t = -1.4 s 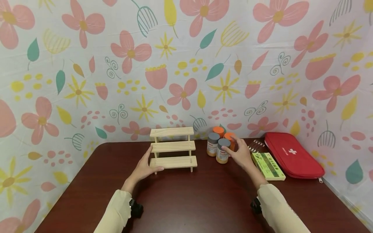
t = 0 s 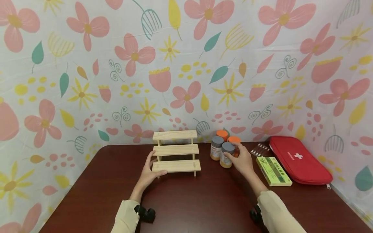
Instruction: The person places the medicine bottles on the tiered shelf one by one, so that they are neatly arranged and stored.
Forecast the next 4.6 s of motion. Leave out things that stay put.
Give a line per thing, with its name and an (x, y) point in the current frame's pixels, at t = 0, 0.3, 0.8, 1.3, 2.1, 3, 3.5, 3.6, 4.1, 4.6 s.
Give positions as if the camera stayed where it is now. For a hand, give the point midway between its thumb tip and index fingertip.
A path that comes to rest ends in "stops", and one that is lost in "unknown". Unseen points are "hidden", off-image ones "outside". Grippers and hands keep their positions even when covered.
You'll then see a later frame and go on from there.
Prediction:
gray-capped medicine bottle with white and yellow label: (227, 155) (227, 155) (227, 156) (227, 154) (222, 144) (203, 131) (193, 125) (192, 124) (180, 122) (168, 123)
right hand: (234, 148) (234, 148) (235, 148) (234, 146) (229, 136) (210, 122) (200, 116) (199, 115) (187, 113) (173, 115)

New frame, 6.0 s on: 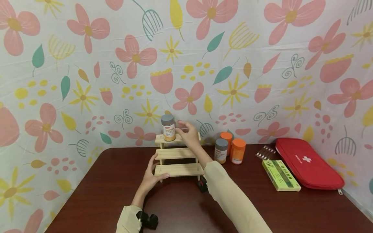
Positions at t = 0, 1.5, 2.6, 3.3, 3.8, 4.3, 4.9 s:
right hand: (183, 125) (220, 134) (257, 133) (245, 141) (245, 142) (247, 141) (249, 137)

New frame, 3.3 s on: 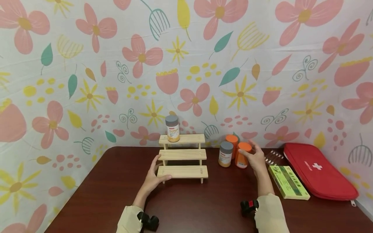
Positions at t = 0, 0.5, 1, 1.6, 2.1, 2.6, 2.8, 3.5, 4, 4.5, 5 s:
orange medicine bottle: (243, 155) (243, 155) (245, 154) (247, 149) (247, 144) (244, 141) (244, 139) (219, 138) (208, 130) (199, 128) (195, 129)
right hand: (252, 144) (252, 146) (254, 145) (256, 141) (256, 135) (253, 132) (251, 131) (226, 130) (214, 122) (204, 121) (201, 121)

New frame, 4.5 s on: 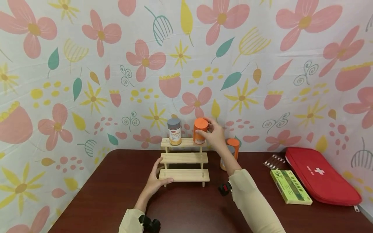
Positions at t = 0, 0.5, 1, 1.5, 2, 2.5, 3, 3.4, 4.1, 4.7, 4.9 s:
right hand: (206, 124) (203, 124) (201, 123) (201, 123) (203, 124) (211, 127) (217, 131) (226, 134) (236, 139) (238, 143) (237, 145)

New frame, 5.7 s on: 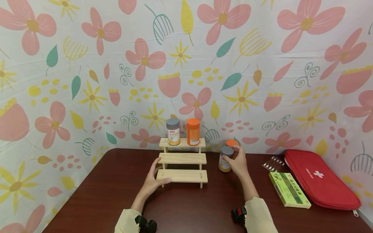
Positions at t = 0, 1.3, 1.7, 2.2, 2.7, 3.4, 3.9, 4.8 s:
gray-capped medicine bottle with white and yellow label: (226, 159) (226, 159) (224, 160) (224, 156) (223, 153) (214, 149) (199, 150) (174, 150)
right hand: (235, 151) (234, 152) (232, 151) (232, 148) (231, 145) (223, 140) (205, 140) (180, 142)

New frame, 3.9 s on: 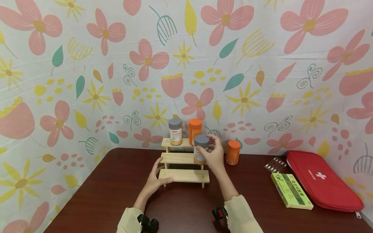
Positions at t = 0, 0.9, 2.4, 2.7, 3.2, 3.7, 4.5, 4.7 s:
gray-capped medicine bottle with white and yellow label: (201, 150) (177, 150) stops
right hand: (207, 140) (182, 141) (189, 141) (199, 141) (214, 141) (228, 139) (243, 142) (244, 143)

